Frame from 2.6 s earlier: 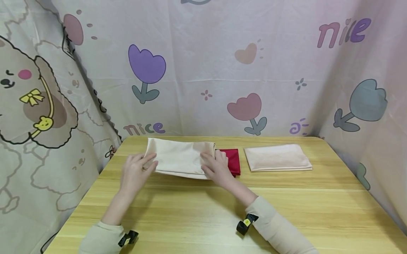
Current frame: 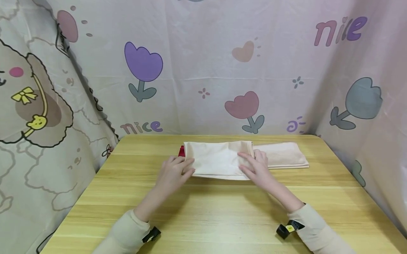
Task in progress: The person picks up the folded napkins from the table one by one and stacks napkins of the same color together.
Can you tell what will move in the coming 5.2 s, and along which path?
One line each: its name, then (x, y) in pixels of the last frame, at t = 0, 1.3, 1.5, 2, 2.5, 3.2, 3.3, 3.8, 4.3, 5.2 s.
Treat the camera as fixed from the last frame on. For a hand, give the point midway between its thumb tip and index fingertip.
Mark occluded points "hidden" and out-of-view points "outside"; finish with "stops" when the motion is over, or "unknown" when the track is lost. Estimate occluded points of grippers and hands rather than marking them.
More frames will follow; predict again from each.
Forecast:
cream folded napkin: (218, 159) (234, 157) (238, 157) (245, 156) (251, 154) (258, 151) (259, 151) (263, 149) (268, 148) (274, 148)
left hand: (190, 167) (206, 164) (209, 164) (216, 164) (222, 162) (230, 158) (231, 158) (234, 156) (241, 155) (249, 155)
right hand: (235, 162) (253, 159) (256, 159) (264, 159) (270, 156) (276, 153) (277, 153) (281, 151) (286, 150) (292, 148)

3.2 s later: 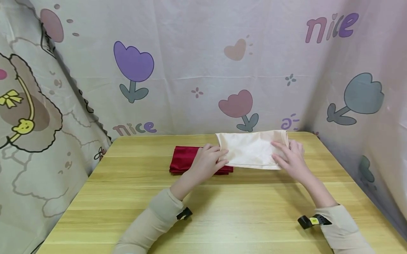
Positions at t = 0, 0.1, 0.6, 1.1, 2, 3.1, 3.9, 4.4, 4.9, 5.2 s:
cream folded napkin: (252, 150) (254, 150) (257, 147) (262, 146) (268, 146) (269, 149) (267, 151) stops
left hand: (225, 158) (226, 157) (229, 155) (236, 154) (244, 154) (247, 156) (248, 160) (246, 162) (246, 165) (249, 167)
right hand: (271, 151) (272, 151) (275, 149) (280, 148) (286, 146) (286, 145) (286, 147) (284, 148) stops

